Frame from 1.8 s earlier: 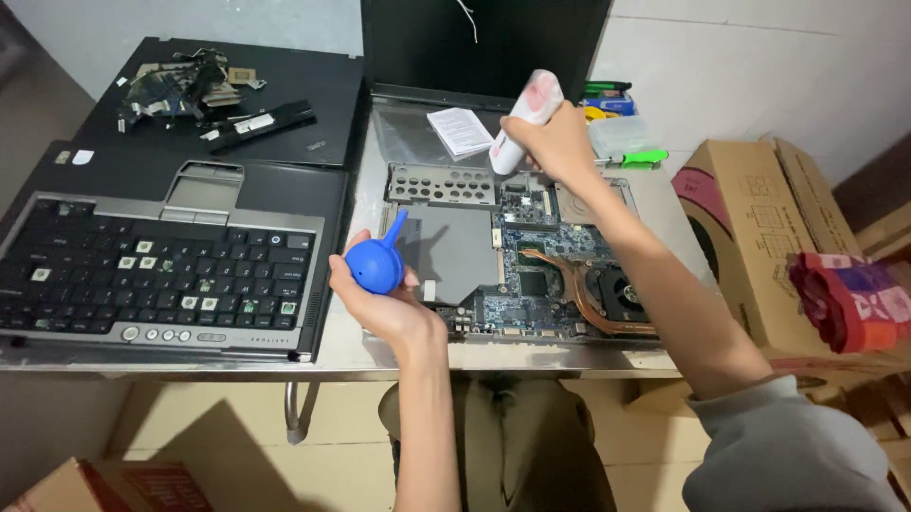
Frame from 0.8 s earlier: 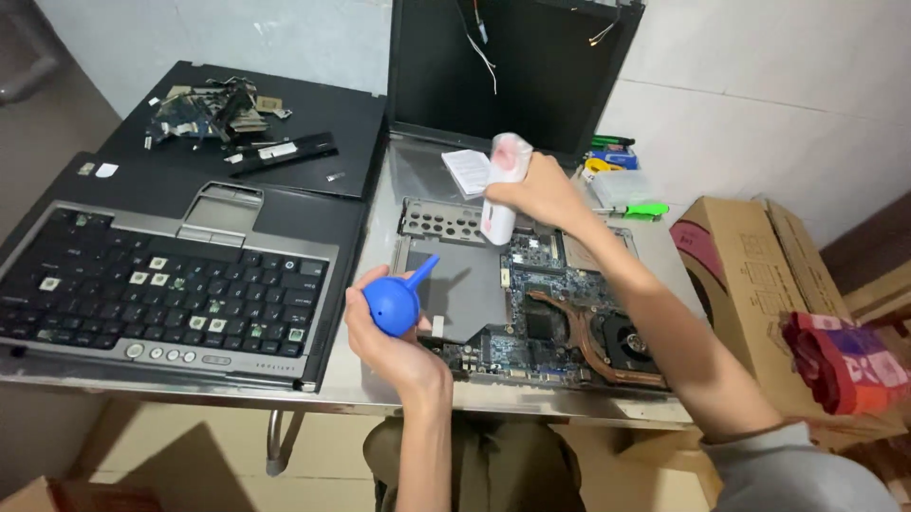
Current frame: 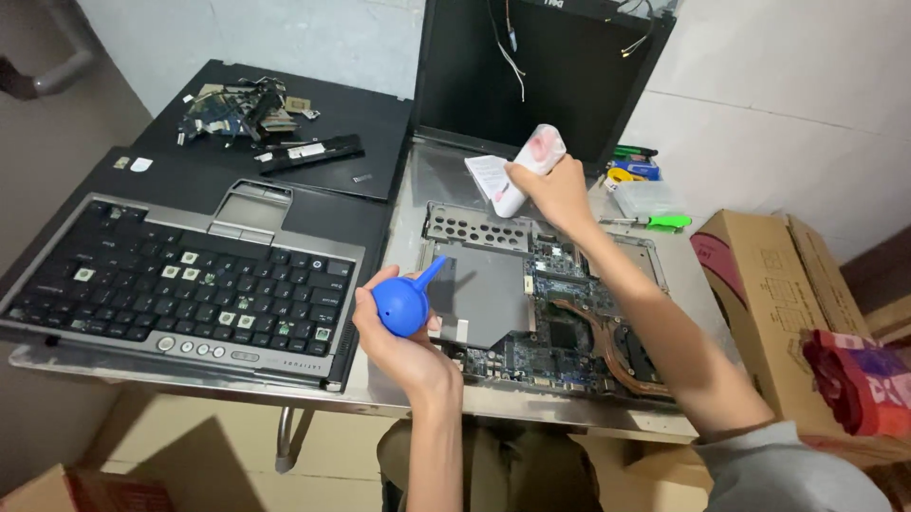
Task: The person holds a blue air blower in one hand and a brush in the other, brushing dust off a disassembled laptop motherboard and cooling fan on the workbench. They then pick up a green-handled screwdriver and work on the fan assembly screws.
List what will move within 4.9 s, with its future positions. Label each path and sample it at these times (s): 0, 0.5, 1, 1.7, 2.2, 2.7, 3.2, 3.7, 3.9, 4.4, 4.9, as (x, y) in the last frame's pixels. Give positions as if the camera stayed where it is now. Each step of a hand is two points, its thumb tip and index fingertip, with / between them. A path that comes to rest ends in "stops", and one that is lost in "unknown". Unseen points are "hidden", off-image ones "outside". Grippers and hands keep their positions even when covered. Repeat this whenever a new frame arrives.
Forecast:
blue rubber air blower: (401, 304) (399, 306) (389, 308) (381, 310) (372, 311) (333, 321) stops
white and pink cleaning brush: (527, 171) (515, 173) (497, 189) (468, 175) (443, 174) (463, 130) (436, 182) (444, 169) (452, 209) (435, 270) (437, 295)
left hand: (355, 295)/(393, 271) (353, 296)/(391, 272) (342, 301)/(382, 277) (330, 307)/(369, 279) (321, 312)/(361, 279) (281, 326)/(317, 290) (275, 326)/(312, 290) stops
right hand: (510, 170)/(520, 174) (497, 176)/(509, 174) (482, 183)/(489, 180) (449, 175)/(463, 170) (425, 182)/(439, 174) (451, 140)/(461, 131) (420, 183)/(432, 178) (426, 183)/(446, 172) (437, 215)/(445, 209) (421, 293)/(417, 269) (418, 328)/(411, 305)

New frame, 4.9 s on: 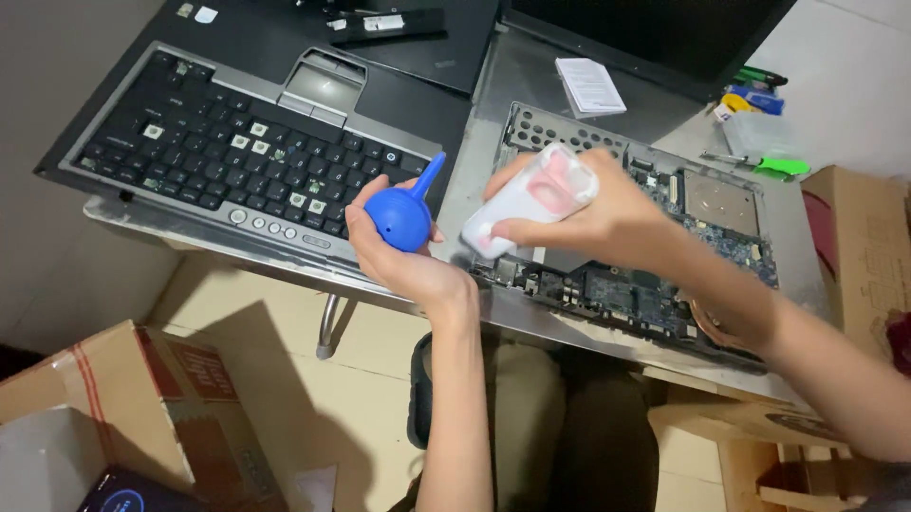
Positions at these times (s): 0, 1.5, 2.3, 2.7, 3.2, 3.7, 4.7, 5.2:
blue rubber air blower: (400, 218) (401, 215) (408, 216) (409, 213) (418, 214) (415, 213) (423, 213) (429, 217)
white and pink cleaning brush: (530, 202) (580, 181) (568, 121) (626, 114) (570, 104) (623, 131) (696, 242) (560, 243)
left hand: (346, 216)/(380, 179) (346, 209)/(387, 175) (356, 211)/(393, 178) (355, 210)/(393, 176) (365, 208)/(404, 176) (364, 205)/(402, 175) (371, 204)/(408, 173) (380, 207)/(417, 180)
right hand: (503, 236)/(496, 210) (554, 208)/(550, 186) (543, 137)/(547, 119) (606, 140)/(601, 113) (547, 149)/(537, 96) (614, 167)/(593, 125) (668, 251)/(692, 228) (534, 279)/(540, 247)

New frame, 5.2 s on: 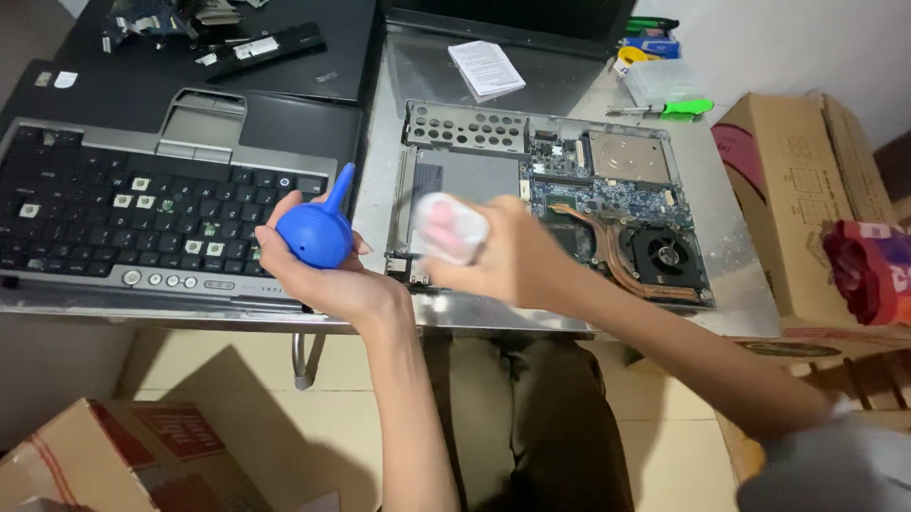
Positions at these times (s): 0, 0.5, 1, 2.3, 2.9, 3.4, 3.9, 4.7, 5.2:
blue rubber air blower: (316, 233) (301, 241) (316, 240) (325, 235) (331, 236) (335, 235) (332, 236) (334, 233) (339, 232)
white and pink cleaning brush: (448, 230) (498, 216) (446, 207) (542, 236) (599, 241) (654, 355) (485, 355) (634, 351) (585, 303)
left hand: (256, 236)/(297, 199) (240, 251)/(272, 206) (253, 245)/(290, 205) (266, 239)/(300, 202) (275, 237)/(305, 205) (280, 236)/(312, 204) (277, 239)/(307, 208) (282, 234)/(314, 202) (286, 231)/(319, 203)
right hand: (429, 270)/(433, 238) (477, 238)/(471, 215) (427, 238)/(423, 212) (521, 267)/(519, 247) (566, 270)/(560, 247) (620, 373)/(616, 319) (441, 356)/(479, 311) (610, 332)/(642, 313) (551, 308)/(567, 276)

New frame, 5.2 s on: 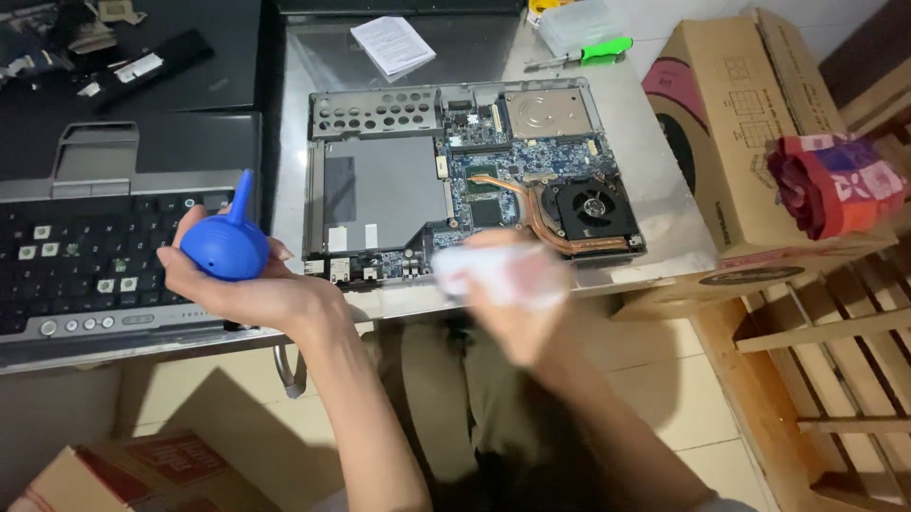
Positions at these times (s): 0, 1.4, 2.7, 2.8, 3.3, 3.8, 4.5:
blue rubber air blower: (226, 246) (247, 229) (230, 204) (224, 204) (119, 269) (149, 273) (4, 269)
white and pink cleaning brush: (500, 273) (571, 176) (420, 173) (381, 177) (330, 172) (181, 188) (160, 206)
left hand: (156, 257)/(199, 219) (180, 228)/(226, 194) (204, 188)/(184, 200) (191, 192)/(171, 194) (40, 265)/(61, 246) (57, 287)/(90, 262) (4, 257)/outside
right hand: (467, 284)/(477, 249) (537, 190)/(550, 187) (400, 218)/(366, 144) (369, 231)/(321, 162) (330, 190)/(293, 170) (148, 244)/(154, 175) (550, 110)/(573, 93)

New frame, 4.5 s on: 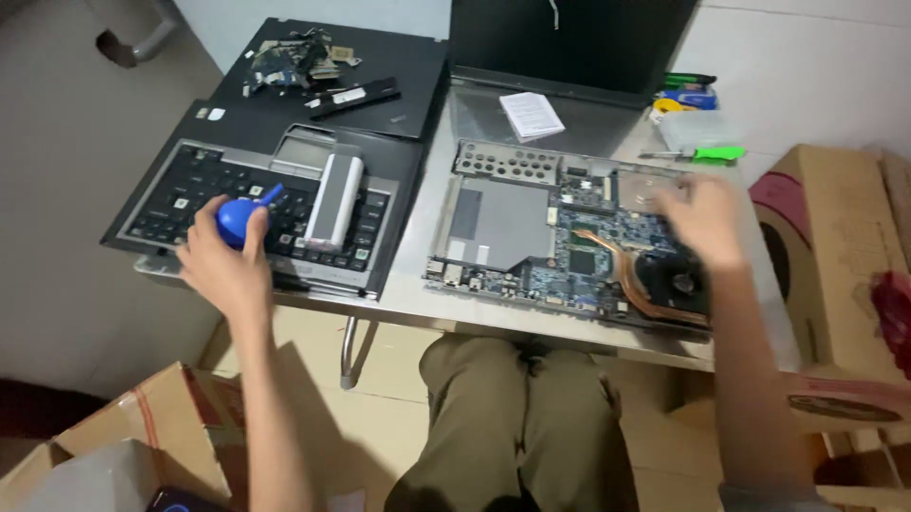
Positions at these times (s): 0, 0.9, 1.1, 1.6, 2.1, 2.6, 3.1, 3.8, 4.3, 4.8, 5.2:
blue rubber air blower: (239, 220) (287, 233) stops
green-handled screwdriver: (702, 154) (702, 154) (705, 155) (717, 159) (577, 250) (588, 282) (568, 268) (544, 251) stops
clear plastic screwdriver bit case: (693, 131) (693, 131) (693, 131) (693, 131) (693, 131) (706, 135) (685, 267) (666, 288) (666, 301) (656, 313) (662, 312)
left hand: (259, 210)/(216, 202) (468, 239)/(452, 194) (455, 250)/(479, 208) (461, 256)/(480, 229) (519, 211)/(559, 249) (590, 219)/(610, 244) (562, 245)/(564, 196) (679, 315)/(714, 277) (680, 335)/(736, 309) (658, 319)/(729, 304) (691, 344)/(725, 306)
right hand: (657, 193)/(680, 184) (711, 180)/(709, 205) (717, 166)/(738, 134) (725, 166)/(737, 166) (652, 160)/(642, 165) (683, 148)/(750, 126) (654, 299)/(738, 242) (695, 336)/(692, 259) (704, 336)/(695, 272) (703, 335)/(682, 271) (714, 338)/(685, 277)

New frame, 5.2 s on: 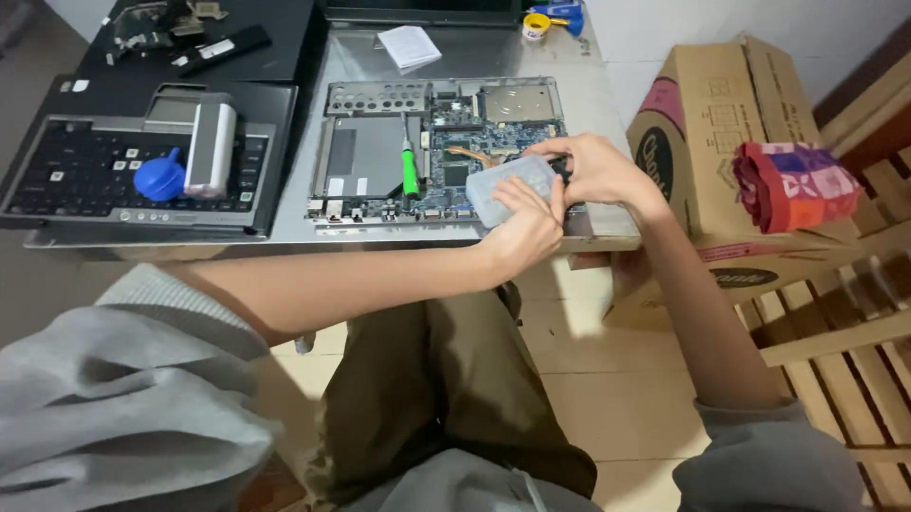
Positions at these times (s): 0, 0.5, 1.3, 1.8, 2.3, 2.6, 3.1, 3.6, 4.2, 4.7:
green-handled screwdriver: (408, 161) (408, 161) (403, 161) (379, 142) (391, 171) (386, 175) (374, 176) (374, 176) (377, 164) (503, 12)
clear plastic screwdriver bit case: (512, 191) (508, 187) (503, 174) (570, 154) (625, 155) (624, 169) (606, 170) (607, 171) (610, 173) (602, 170)
left hand: (532, 211)/(553, 170) (514, 130)/(514, 116) (412, 172)/(409, 136) (377, 169)/(393, 157) (416, 214)/(390, 189) (411, 217)/(385, 195) (406, 219)/(378, 196) (405, 217)/(377, 195) (416, 214)/(384, 187) outside
right hand: (556, 204)/(529, 156) (535, 227)/(546, 136) (514, 218)/(522, 143) (568, 190)/(608, 126) (619, 190)/(657, 134) (621, 202)/(653, 145) (605, 204)/(641, 145) (612, 203)/(647, 146) (621, 203)/(662, 146) (702, 141)/(698, 142)

